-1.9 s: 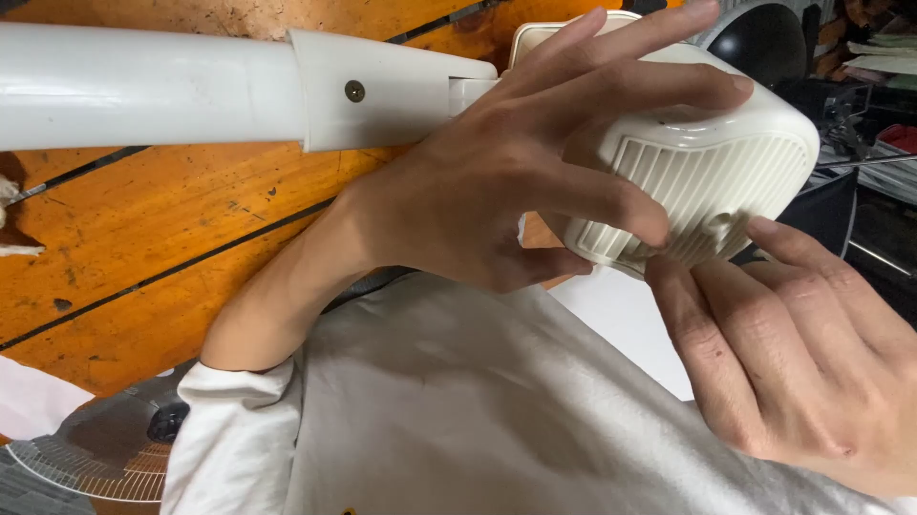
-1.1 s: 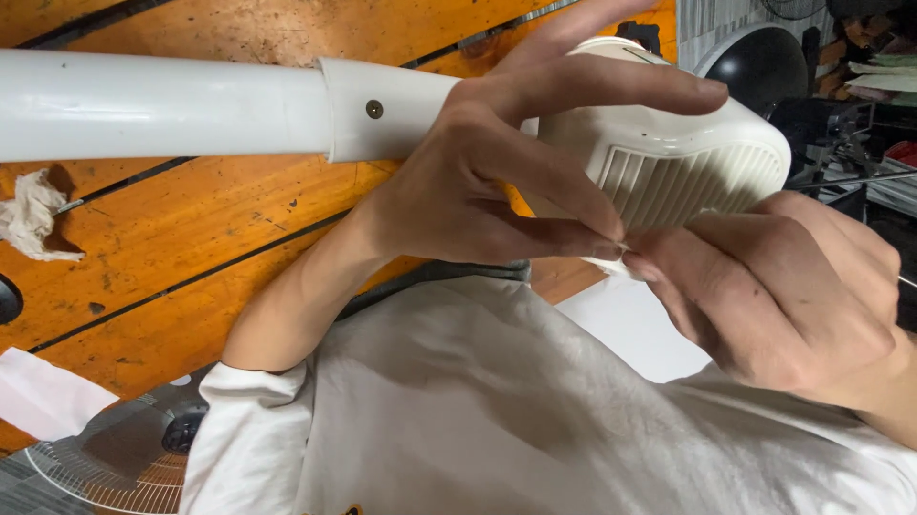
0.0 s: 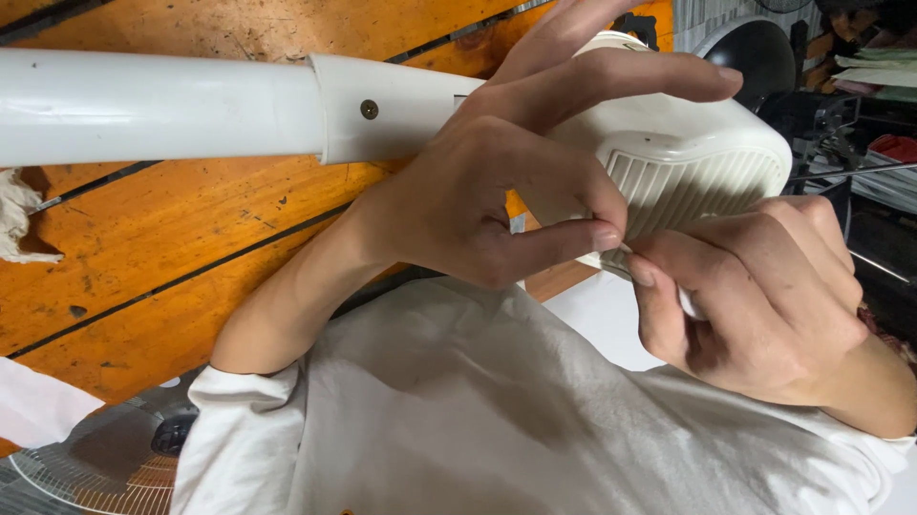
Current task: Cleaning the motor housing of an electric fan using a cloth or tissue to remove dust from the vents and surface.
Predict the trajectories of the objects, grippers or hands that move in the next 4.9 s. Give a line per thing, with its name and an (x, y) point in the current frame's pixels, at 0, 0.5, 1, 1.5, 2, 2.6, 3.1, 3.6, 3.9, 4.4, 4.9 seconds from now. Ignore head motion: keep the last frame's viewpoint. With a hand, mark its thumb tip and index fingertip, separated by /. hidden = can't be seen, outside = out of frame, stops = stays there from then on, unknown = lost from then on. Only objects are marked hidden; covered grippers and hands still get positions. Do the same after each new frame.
white cleaning tissue: (688, 298) (696, 299) (704, 300) (720, 273) (737, 309) (702, 300) (678, 305) (734, 280) (769, 264) (745, 263) (757, 224)
left hand: (616, 233)/(607, 261) (615, 234)/(578, 259) (626, 238)/(609, 255) (641, 209)/(594, 242) (610, 238)/(603, 207) (538, 230)/(590, 197) (526, 233)/(581, 195) (531, 230)/(591, 189) (559, 227)/(587, 197) (592, 206)/(615, 154) (618, 287)/(707, 87)
right hand: (649, 251)/(647, 247) (625, 237)/(635, 214) (648, 267)/(673, 240) (679, 219)/(676, 238) (688, 265)/(699, 270) (649, 255)/(678, 260) (632, 258)/(667, 260) (680, 238)/(715, 300) (712, 224)/(717, 199) (693, 195)/(693, 196) (706, 155)/(720, 162)

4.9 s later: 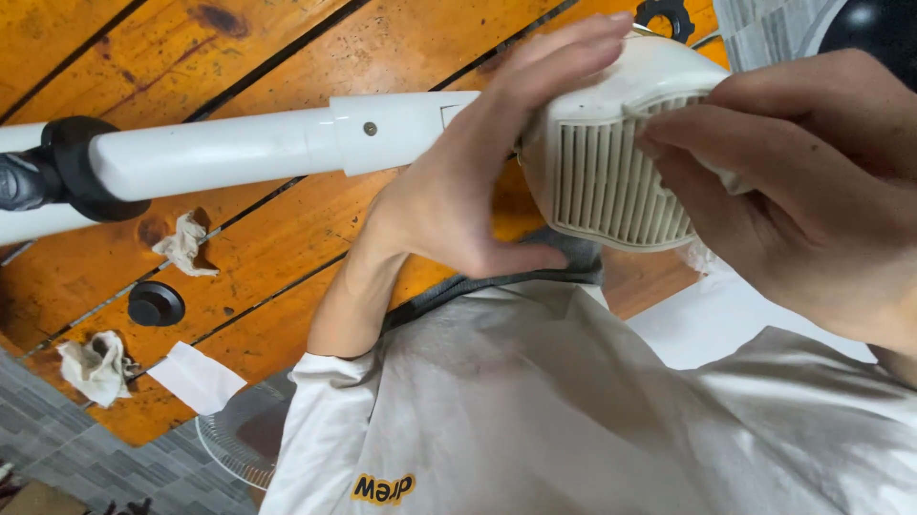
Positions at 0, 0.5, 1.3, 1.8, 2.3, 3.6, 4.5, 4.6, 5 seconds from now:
white cleaning tissue: (728, 179) (705, 229) (662, 200) (678, 161) hidden hidden (633, 177) (654, 146) (640, 143)
left hand: (587, 257)/(608, 56) (591, 238)/(604, 73) (595, 236)/(591, 88) (587, 259)/(563, 112) (585, 259)/(569, 138) (603, 217)/(569, 87) (614, 234)/(572, 82) (608, 216)/(566, 83) (616, 232)/(568, 82)
right hand: (662, 119)/(670, 122) (656, 167)/(634, 157) (647, 118)/(621, 113) (645, 136)/(608, 116) (632, 164)/(592, 129) (577, 175)/(582, 120) (609, 122)/(592, 89) (596, 145)/(579, 100) (619, 133)/(612, 117)

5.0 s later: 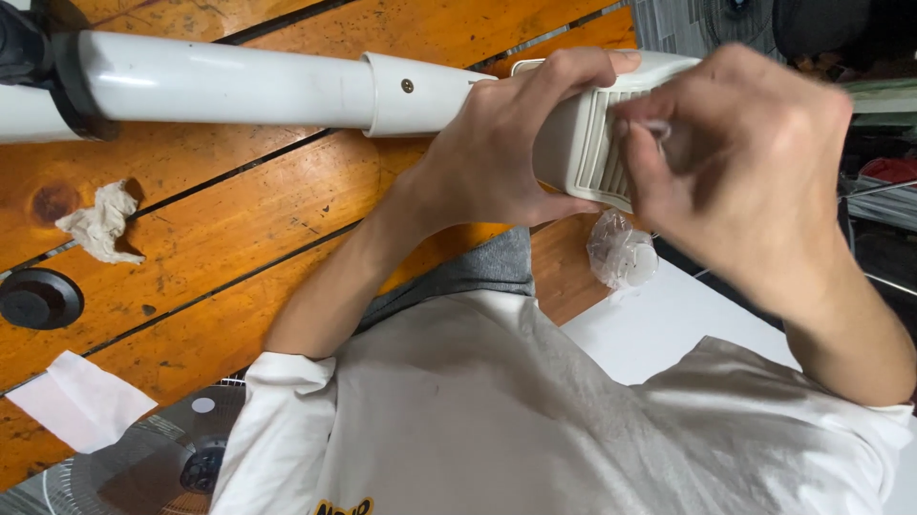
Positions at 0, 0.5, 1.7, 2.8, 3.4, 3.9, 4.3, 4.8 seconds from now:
white cleaning tissue: (656, 132) (666, 134) (661, 207) hidden (657, 195) (659, 194) (680, 164) (643, 167)
left hand: (622, 211)/(620, 69) (614, 184)/(606, 76) (605, 198)/(600, 80) (603, 195)/(597, 89) (611, 201)/(591, 89) (615, 190)/(597, 88) (620, 195)/(621, 67) (608, 177)/(616, 146)
right hand: (639, 122)/(634, 109) (604, 140)/(621, 94) (639, 152)/(622, 146) (607, 213)/(598, 185) (621, 155)/(617, 167) (639, 184)/(603, 186) (628, 167)/(627, 144) (639, 130)/(634, 138)

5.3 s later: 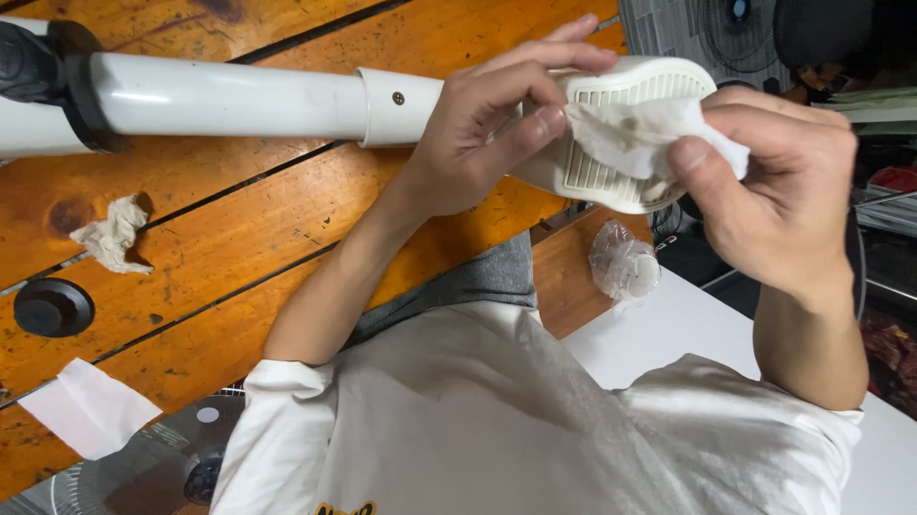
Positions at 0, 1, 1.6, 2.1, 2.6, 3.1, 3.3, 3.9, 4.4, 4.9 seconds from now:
white cleaning tissue: (652, 136) (516, 32) (587, 108) (673, 224) (661, 221) (654, 217) (652, 216) (644, 212) (642, 201) (640, 188)
left hand: (560, 115)/(571, 131) (562, 128)/(560, 127) (570, 130)/(570, 129) (575, 149)/(595, 120) (567, 145)/(587, 125) (565, 156)/(592, 127) (551, 163)/(594, 131) (591, 202)/(622, 87) (587, 209)/(625, 87) (598, 207)/(617, 92)
right hand: (678, 138)/(671, 164) (547, 147)/(536, 71) (600, 109)/(605, 119) (628, 209)/(641, 202) (613, 202)/(632, 199) (603, 203)/(609, 206) (601, 211)/(594, 207) (590, 198)/(593, 199) (626, 224)/(594, 209) (601, 203)/(569, 197)

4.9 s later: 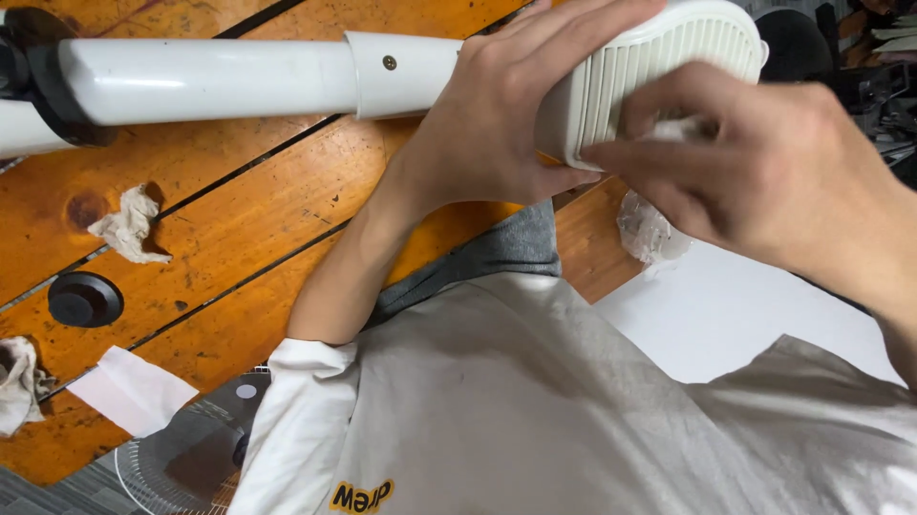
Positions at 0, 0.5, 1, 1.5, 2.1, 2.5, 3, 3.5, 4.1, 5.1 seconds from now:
white cleaning tissue: (676, 132) (704, 169) hidden hidden hidden hidden hidden (773, 168) (704, 137) (695, 169)
left hand: (627, 158)/(647, 13) (625, 165)/(651, 15) (620, 161)/(644, 11) (641, 180)/(646, 16) (610, 153)/(650, 21) (587, 142)/(656, 35) (598, 159)/(643, 28) (618, 189)/(661, 16) (612, 126)/(613, 139) (597, 150)/(629, 88)
right hand: (630, 154)/(592, 149) (635, 167)/(623, 159) (655, 157)/(621, 149) (587, 159)/(639, 67) (644, 184)/(618, 170) (590, 193)/(628, 97) (632, 207)/(624, 177) (720, 137)/(705, 142) (624, 124)/(629, 115) (635, 150)/(632, 146)

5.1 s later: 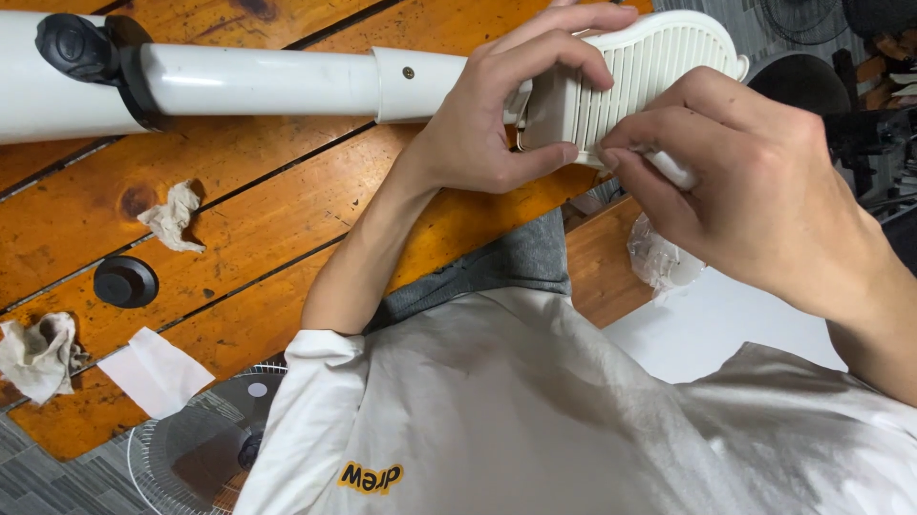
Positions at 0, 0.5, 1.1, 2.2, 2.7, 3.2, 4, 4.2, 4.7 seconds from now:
white cleaning tissue: (668, 167) (668, 159) (652, 175) (659, 163) (660, 156) (662, 150) (654, 138) (689, 119) (616, 142)
left hand: (580, 150)/(604, 93) (598, 137)/(605, 92) (598, 146)/(599, 103) (590, 139)/(593, 89) (587, 136)/(595, 91) (573, 129)/(595, 88) (598, 155)/(582, 87) (608, 161)/(591, 92) (602, 164)/(593, 84)
right hand: (615, 151)/(611, 147) (622, 141)/(624, 130) (605, 151)/(611, 136) (617, 142)/(621, 121) (651, 154)/(588, 141) (604, 123)/(611, 126) (570, 164)/(611, 98) (632, 145)/(615, 110) (649, 120)/(626, 126)

